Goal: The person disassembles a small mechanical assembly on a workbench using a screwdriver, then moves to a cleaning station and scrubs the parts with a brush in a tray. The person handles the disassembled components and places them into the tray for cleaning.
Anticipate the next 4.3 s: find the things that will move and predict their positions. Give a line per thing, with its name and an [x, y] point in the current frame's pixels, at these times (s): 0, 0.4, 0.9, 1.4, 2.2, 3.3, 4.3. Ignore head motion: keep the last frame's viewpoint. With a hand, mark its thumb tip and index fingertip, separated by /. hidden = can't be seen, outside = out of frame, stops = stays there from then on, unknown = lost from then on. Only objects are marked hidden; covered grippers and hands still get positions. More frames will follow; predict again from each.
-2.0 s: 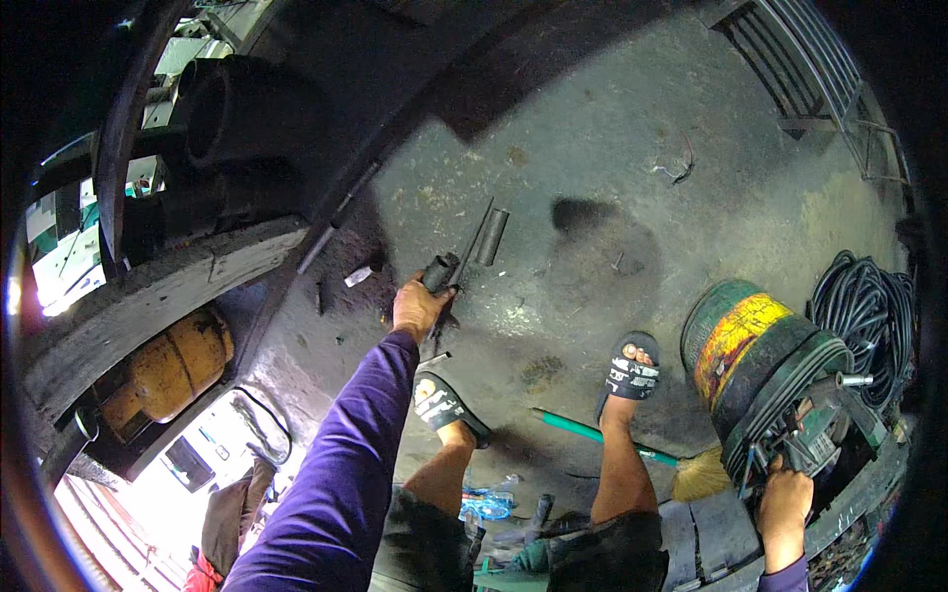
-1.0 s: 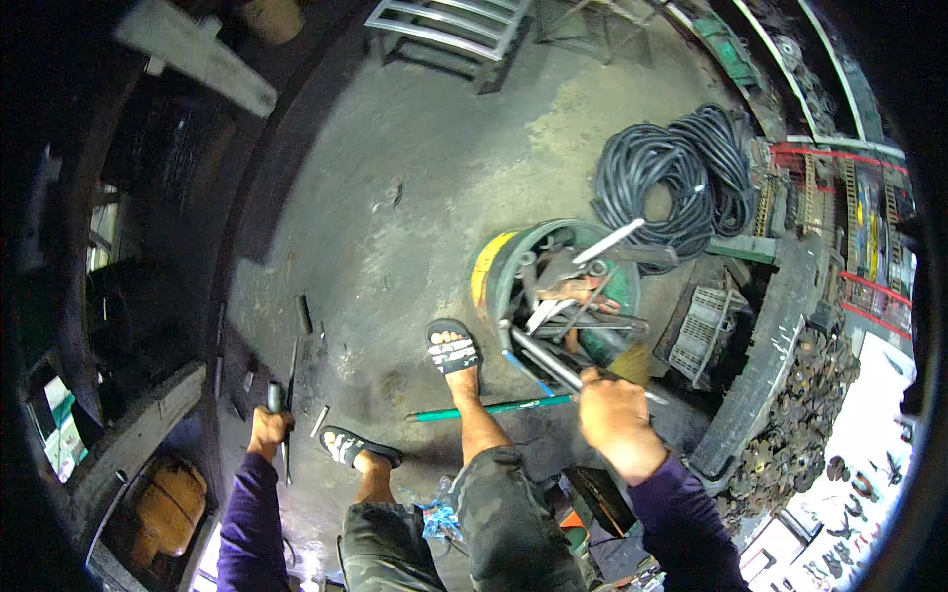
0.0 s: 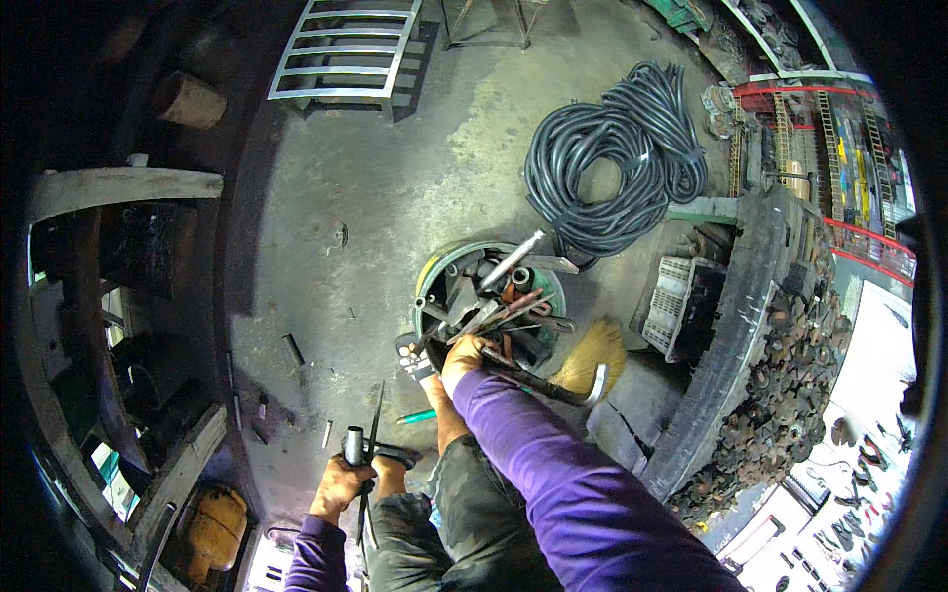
bunch of metal pipe and long files: [357, 453] [357, 457] [422, 352] [451, 334] [484, 311] hidden hidden
L-shaped steel socket wrenches: [541, 385] [560, 352] [541, 353] [541, 353] [541, 353] [541, 353] hidden
short dark metal tube: [293, 349] [293, 349] [293, 349] [293, 349] [293, 349] [293, 349] [313, 420]
left hand: [374, 470]/[369, 469] [373, 482]/[370, 474] [432, 389]/[429, 375] [465, 310]/[465, 321] [487, 308]/[493, 306] [395, 486]/[391, 484] [326, 508]/[318, 498]
right hand: [464, 366]/[470, 352] [466, 341]/[471, 324] [470, 406]/[475, 391] [497, 437]/[504, 423] [479, 429]/[488, 412] [323, 362]/[325, 345] [335, 418]/[329, 414]

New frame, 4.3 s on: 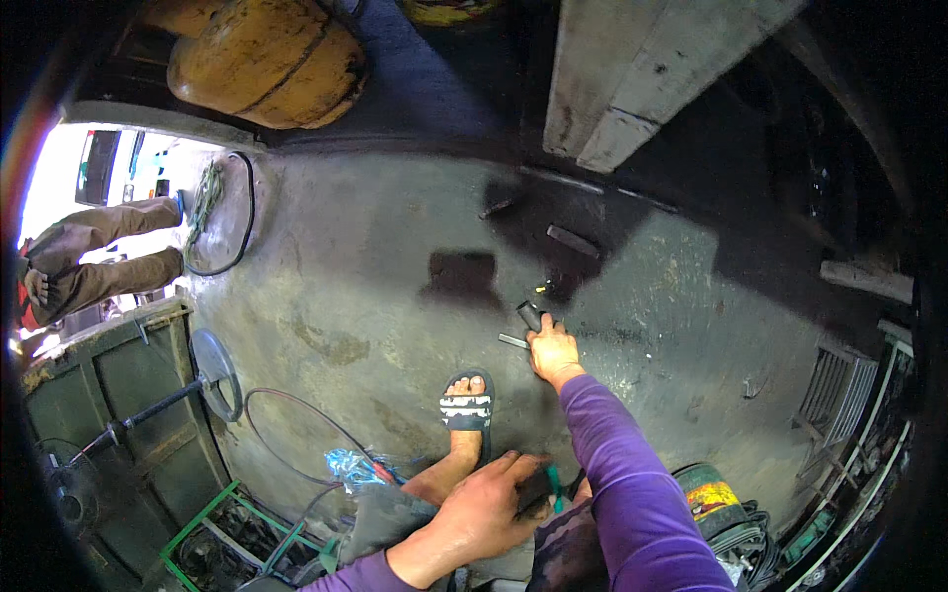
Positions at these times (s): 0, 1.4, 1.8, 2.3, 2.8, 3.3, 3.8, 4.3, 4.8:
short dark metal tube: [532, 317] outside hidden hidden hidden hidden hidden hidden hidden
short silver metal pin: [514, 342] [725, 585] hidden hidden hidden hidden hidden hidden hidden
grey steel rod: [563, 179] [563, 179] [563, 179] [560, 181] [511, 233] [622, 216] [620, 243] [618, 497] outside
thin dark steel rod: [646, 200] [646, 200] [646, 200] [646, 200] [646, 200] [655, 205] [629, 236] [704, 428] outside
left hand: [546, 505]/[539, 465] [543, 525]/[542, 493] [551, 511]/[542, 479] [466, 464]/[455, 414] [471, 455]/[457, 403] [458, 451]/[450, 391] [480, 472]/[478, 422] [500, 524]/[491, 499] [532, 551]/[527, 534]
right hand: [532, 353]/[532, 337] outside/[723, 589] [689, 506]/[705, 494] [565, 213]/[570, 177] [516, 239]/[516, 229] [628, 225]/[628, 199] [622, 251]/[626, 232] [615, 504]/[625, 492] outside/[708, 586]

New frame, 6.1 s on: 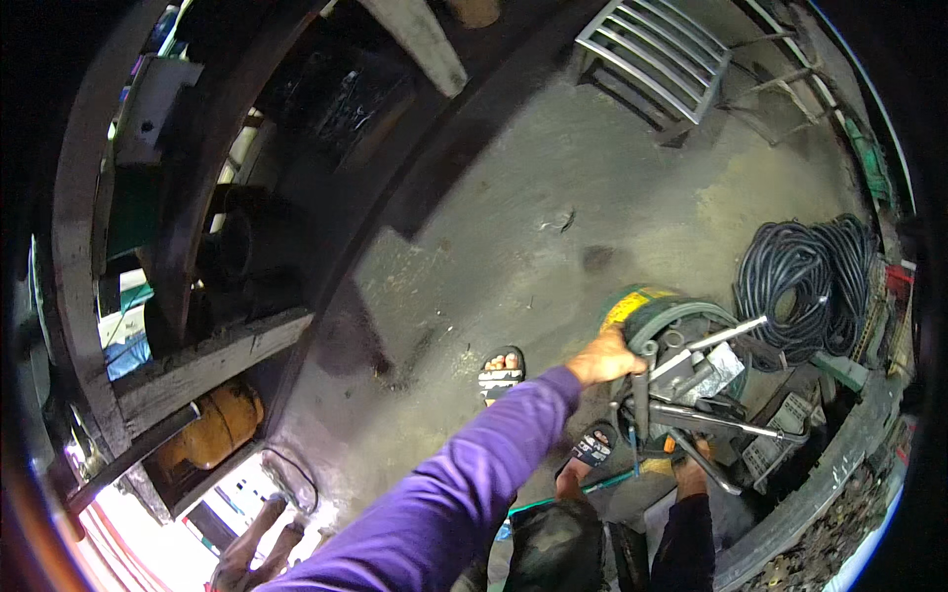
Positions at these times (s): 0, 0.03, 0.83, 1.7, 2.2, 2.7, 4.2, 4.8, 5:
green and yellow tool bucket: [674, 363] [667, 358] [378, 248] [378, 280] [378, 280] [378, 280] hidden hidden hidden
L-shaped steel socket wrenches: [718, 420] [717, 419] [424, 189] hidden hidden hidden hidden hidden hidden
bunch of black-handled screwdrivers: hidden hidden hidden [72, 364] [72, 364] [72, 364] [73, 385] stops
left hand: [641, 365]/[626, 340] [628, 367]/[615, 340] [337, 321]/[355, 317] unknown
right hand: [696, 428]/[689, 421] [695, 427]/[688, 419] [437, 188]/[463, 182] unknown

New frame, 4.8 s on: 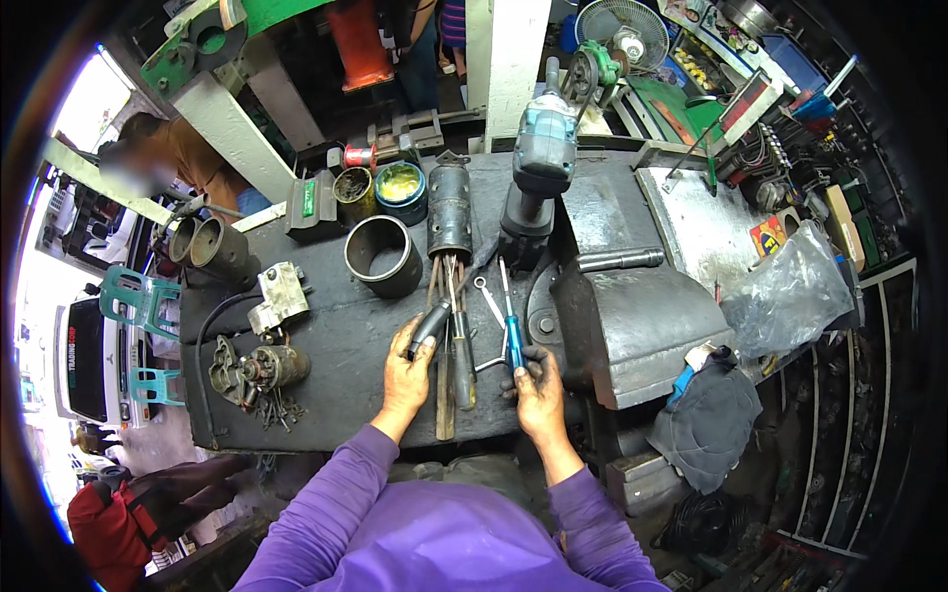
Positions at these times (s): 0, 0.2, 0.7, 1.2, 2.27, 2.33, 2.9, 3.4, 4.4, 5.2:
bunch of black-handled screwdrivers: [436, 326] [444, 327] [456, 330] stops
slim blue-handled screwdriver: [512, 333] [493, 333] [504, 327] stops
large blue-handled screwdriver: hidden hidden [808, 104] [808, 104] [808, 104] [808, 104] [808, 104] [805, 101] hidden [413, 462]
left hand: [431, 339]/[421, 317] [449, 347]/[427, 315] [441, 381]/[421, 328] [621, 479]/[660, 460] [671, 488]/[656, 444] [673, 495]/[659, 453] [676, 495]/[665, 454] [667, 505]/[657, 467] [689, 458]/[698, 431] [304, 438]/[267, 411]
right hand: [515, 365]/[522, 348] [503, 368]/[519, 344] [537, 530]/[559, 520] [612, 560]/[627, 551] [817, 107]/[818, 83] [812, 105]/[808, 80] [817, 96]/[810, 84] [815, 92]/[809, 80] [856, 360]/[849, 336] [411, 488]/[410, 464]

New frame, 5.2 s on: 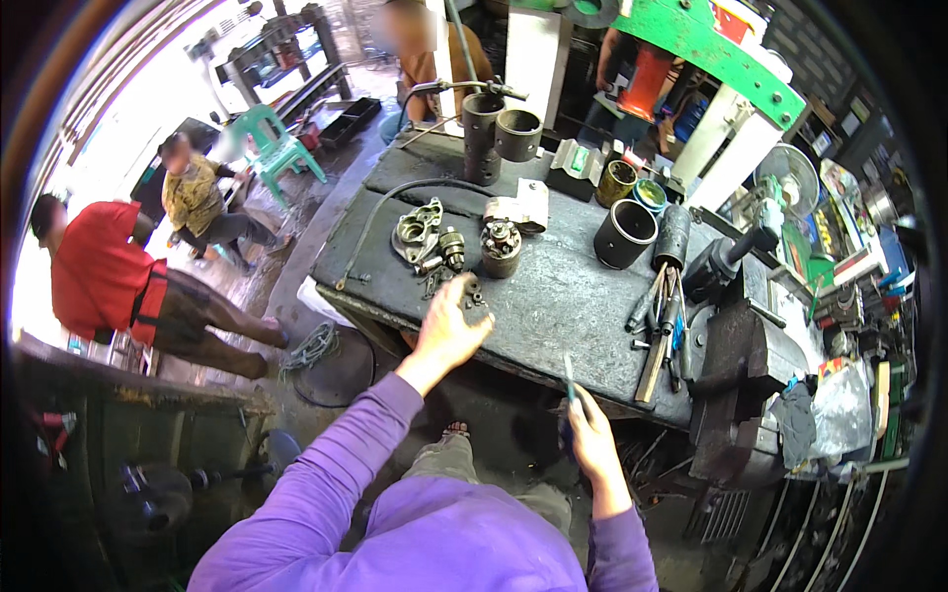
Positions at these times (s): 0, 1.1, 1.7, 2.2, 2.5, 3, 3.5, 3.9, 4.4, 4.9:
large blue-handled screwdriver: [570, 389] [561, 351] [548, 367] [559, 364] [582, 355] [542, 362] [523, 382] [509, 381] stops
cylindrical starter motor assembly: [501, 247] [533, 290] stops
left hand: [493, 318]/[472, 275] [539, 321]/[523, 266] [526, 322]/[541, 273] [532, 323]/[541, 274] [532, 322]/[540, 273] [537, 320]/[538, 271] [533, 310]/[537, 270] [529, 312]/[533, 269] [539, 320]/[534, 269] [535, 308]/[532, 269]
right hand: [567, 407]/[568, 389] [555, 339]/[551, 328] [535, 335]/[537, 344] [538, 327]/[545, 343] [540, 323]/[555, 334] [534, 324]/[534, 343] [524, 319]/[514, 334] [520, 317]/[506, 329] [541, 325]/[543, 314] [545, 331]/[541, 314]

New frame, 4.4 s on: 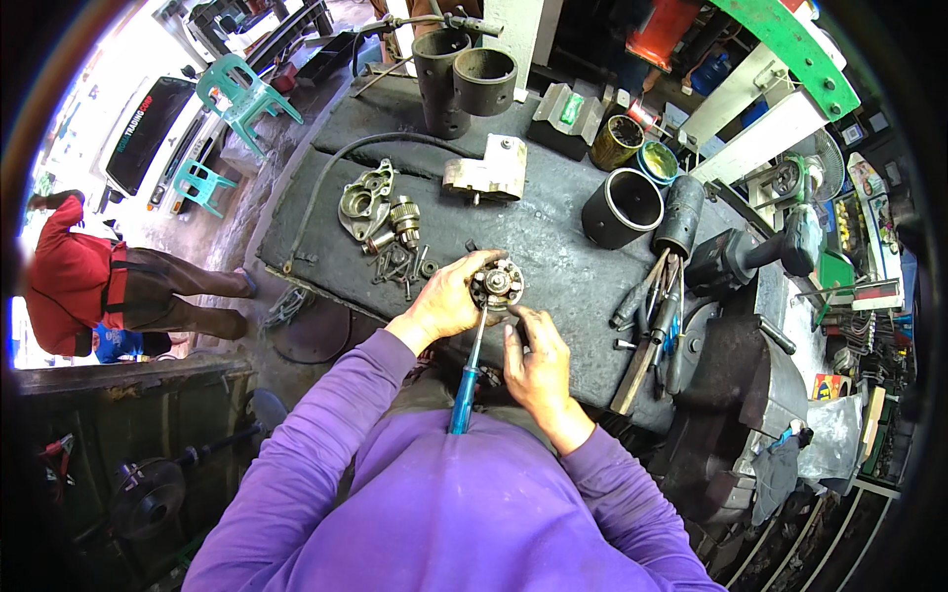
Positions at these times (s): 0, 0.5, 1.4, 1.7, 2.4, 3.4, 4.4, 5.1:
large blue-handled screwdriver: [468, 377] [470, 379] [559, 403] [585, 416] [556, 369] [553, 347] [568, 337] [504, 388]
cylindrical starter motor assembly: [498, 283] [497, 284] [497, 286] [505, 287] [532, 284] [525, 280] stops
left hand: [504, 315]/[501, 252] [500, 301]/[499, 252] [506, 320]/[490, 250] [514, 314]/[498, 253] [531, 319]/[534, 258] [542, 307]/[525, 253] [528, 311]/[533, 256] [524, 296]/[531, 256]
right hand: [503, 327]/[507, 313] [509, 332]/[504, 312] [541, 405]/[544, 399] [564, 414]/[571, 411] [548, 377]/[558, 362] [540, 328]/[539, 331] [528, 318]/[535, 330] [507, 315]/[493, 338]

